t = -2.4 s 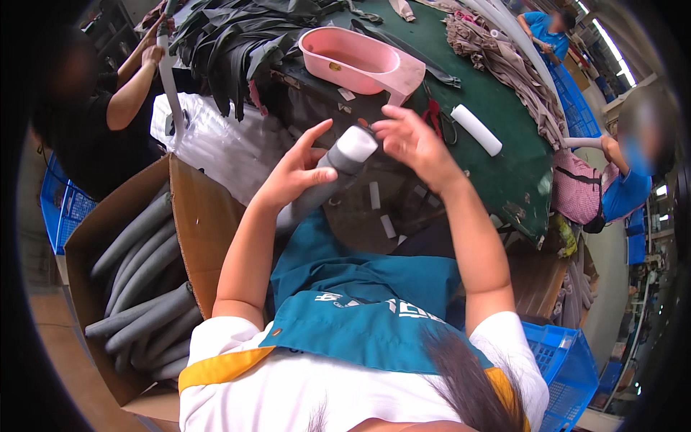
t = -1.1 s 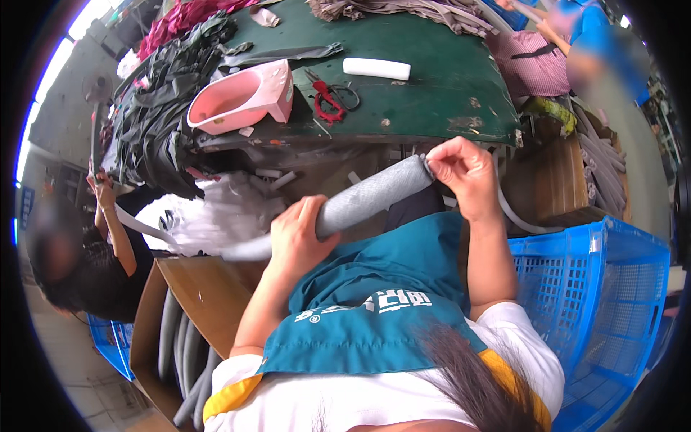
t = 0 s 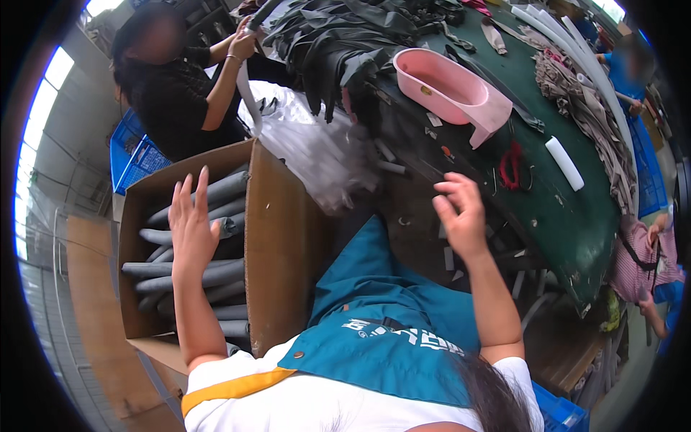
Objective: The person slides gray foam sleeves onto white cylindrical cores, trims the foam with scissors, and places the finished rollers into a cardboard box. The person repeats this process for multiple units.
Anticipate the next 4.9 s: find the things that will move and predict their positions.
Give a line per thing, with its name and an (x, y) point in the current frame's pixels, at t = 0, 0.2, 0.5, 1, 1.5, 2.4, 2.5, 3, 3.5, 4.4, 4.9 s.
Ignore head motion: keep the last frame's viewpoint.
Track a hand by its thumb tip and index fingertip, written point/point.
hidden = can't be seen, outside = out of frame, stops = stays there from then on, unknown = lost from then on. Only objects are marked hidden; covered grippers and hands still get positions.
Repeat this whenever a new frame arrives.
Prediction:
gray sleeve: (499, 89) (499, 89) (499, 89) (472, 66) (440, 35) (431, 70) (427, 73) (388, 50) (393, 48) hidden hidden
left hand: (207, 223)/(201, 171) (291, 165)/(309, 127) (462, 79)/(465, 71) (521, 112)/(523, 107) (426, 6)/(443, 11) (423, 67)/(436, 64) (422, 69)/(436, 68) (433, 67)/(433, 60) (421, 18)/(407, 4) (344, 222)/(340, 221) (355, 211)/(356, 207)
right hand: (438, 200)/(439, 189) (513, 189)/(520, 183) (507, 190)/(522, 184) (503, 188)/(518, 183) (508, 188)/(523, 184) (509, 190)/(523, 183) (508, 189)/(522, 182) (508, 190)/(521, 184) (505, 186)/(517, 181) (475, 175)/(496, 152) (500, 191)/(516, 161)

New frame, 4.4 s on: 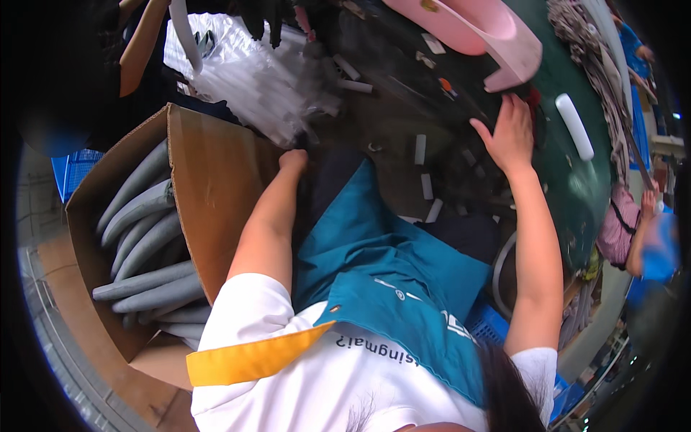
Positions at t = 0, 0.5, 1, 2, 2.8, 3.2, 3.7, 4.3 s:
gray sleeve: hidden hidden hidden hidden hidden (501, 304) (498, 297) (477, 277)
long white foam tube: hidden hidden hidden (323, 105) (495, 229) (506, 360) (479, 331) (479, 334)
left hand: (307, 163)/(302, 161) (317, 142)/(318, 138) (338, 133)/(341, 122) (368, 139)/(367, 139) (515, 293)/(591, 273) (490, 271)/(516, 212) (476, 286)/(519, 262) (472, 274)/(479, 254)
right hand: (477, 118)/(507, 94) (505, 140)/(530, 111) (530, 170)/(567, 141) (497, 144)/(519, 110) (594, 368)/(599, 358) (569, 387)/(588, 319) (510, 290)/(519, 274) (527, 336)/(488, 326)

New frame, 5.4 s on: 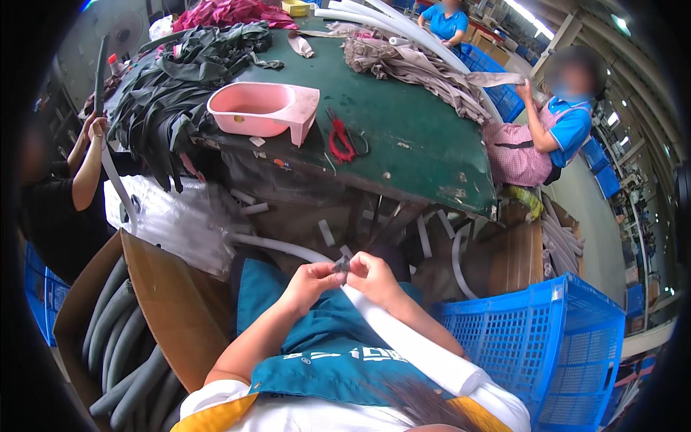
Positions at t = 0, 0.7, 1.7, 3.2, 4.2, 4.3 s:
gray sleeve: (341, 266) (342, 264) (339, 263) (333, 258) stops
left hand: (342, 278)/(344, 271) (335, 275)/(329, 268) (337, 271)/(330, 263) (330, 260)/(327, 261) (326, 260)/(322, 254) (325, 259)/(320, 253)
right hand: (344, 276)/(351, 275) (349, 274)/(358, 272) (346, 269)/(353, 267) (337, 264)/(342, 260) (335, 259)/(342, 257) (335, 258)/(342, 255)

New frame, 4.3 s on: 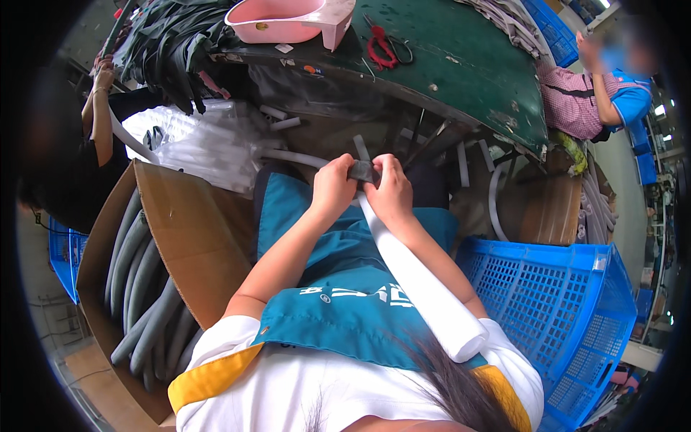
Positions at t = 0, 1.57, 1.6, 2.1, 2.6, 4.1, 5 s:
gray sleeve: (363, 171) (333, 166) (329, 162) (327, 144) (286, 118) (312, 119) (262, 129)
long white foam tube: (373, 218) (373, 218) (373, 218) (376, 212) (356, 180) (370, 181) (364, 196)
left hand: (358, 174)/(353, 167) (327, 145)/(336, 143) (322, 141)/(330, 139) (316, 114)/(329, 119) (281, 93)/(288, 84) (288, 97)/(318, 86) (309, 135)/(304, 110)
right hand: (369, 173)/(377, 171) (370, 202)/(373, 184) (382, 213)/(381, 194) (408, 253)/(408, 211) (351, 189)/(343, 160) (351, 163)/(358, 148) (342, 203)/(360, 151)

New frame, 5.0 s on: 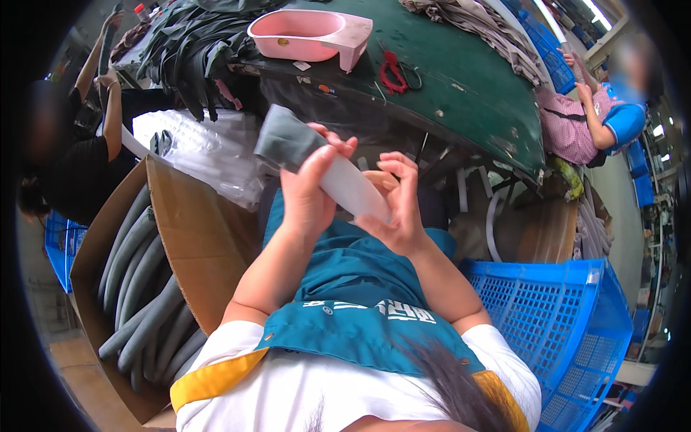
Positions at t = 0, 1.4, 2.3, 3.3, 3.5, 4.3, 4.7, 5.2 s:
gray sleeve: (286, 138) (312, 143) (267, 116) (285, 113) (283, 122) (266, 68) (255, 90) (262, 80)
long white foam tube: (373, 211) (358, 201) (354, 206) (356, 205) (356, 216) (353, 198) (352, 205) (367, 204)
left hand: (330, 148)/(325, 126) (349, 169)/(357, 172) (315, 139)/(325, 139) (331, 143)/(337, 149) (302, 120)/(311, 128) (342, 136)/(342, 126) (285, 113)/(310, 108) (309, 121)/(328, 112)
right hand: (353, 214)/(373, 168) (349, 207)/(362, 196) (348, 204)/(355, 199) (346, 194)/(356, 196) (344, 208)/(358, 208) (340, 188)/(346, 186) (344, 208)/(358, 203) (364, 206)/(370, 205)

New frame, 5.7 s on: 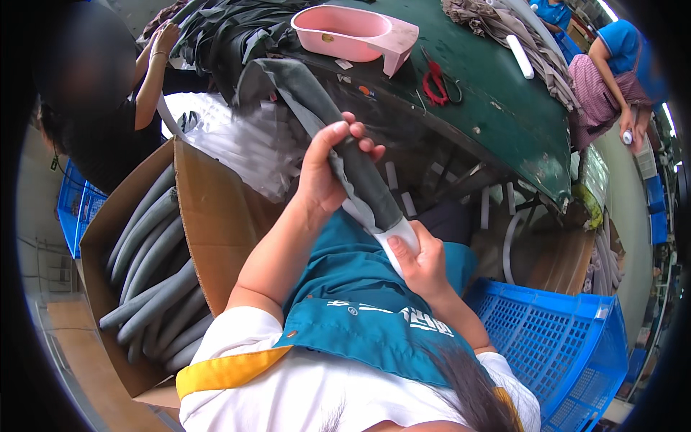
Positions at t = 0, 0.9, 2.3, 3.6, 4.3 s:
gray sleeve: (313, 103) (331, 155) (430, 208) (426, 192) (424, 191)
long white foam tube: (399, 240) (397, 260) (371, 198) (377, 183) (373, 185)
left hand: (339, 124)/(350, 116) (311, 90)/(331, 89) (429, 225)/(435, 193) (454, 206)/(458, 187) (447, 206)/(452, 186)
right hand: (393, 239)/(396, 230) (384, 262)/(390, 243) (467, 220)/(460, 211) (474, 221)/(486, 225) (467, 216)/(479, 213)

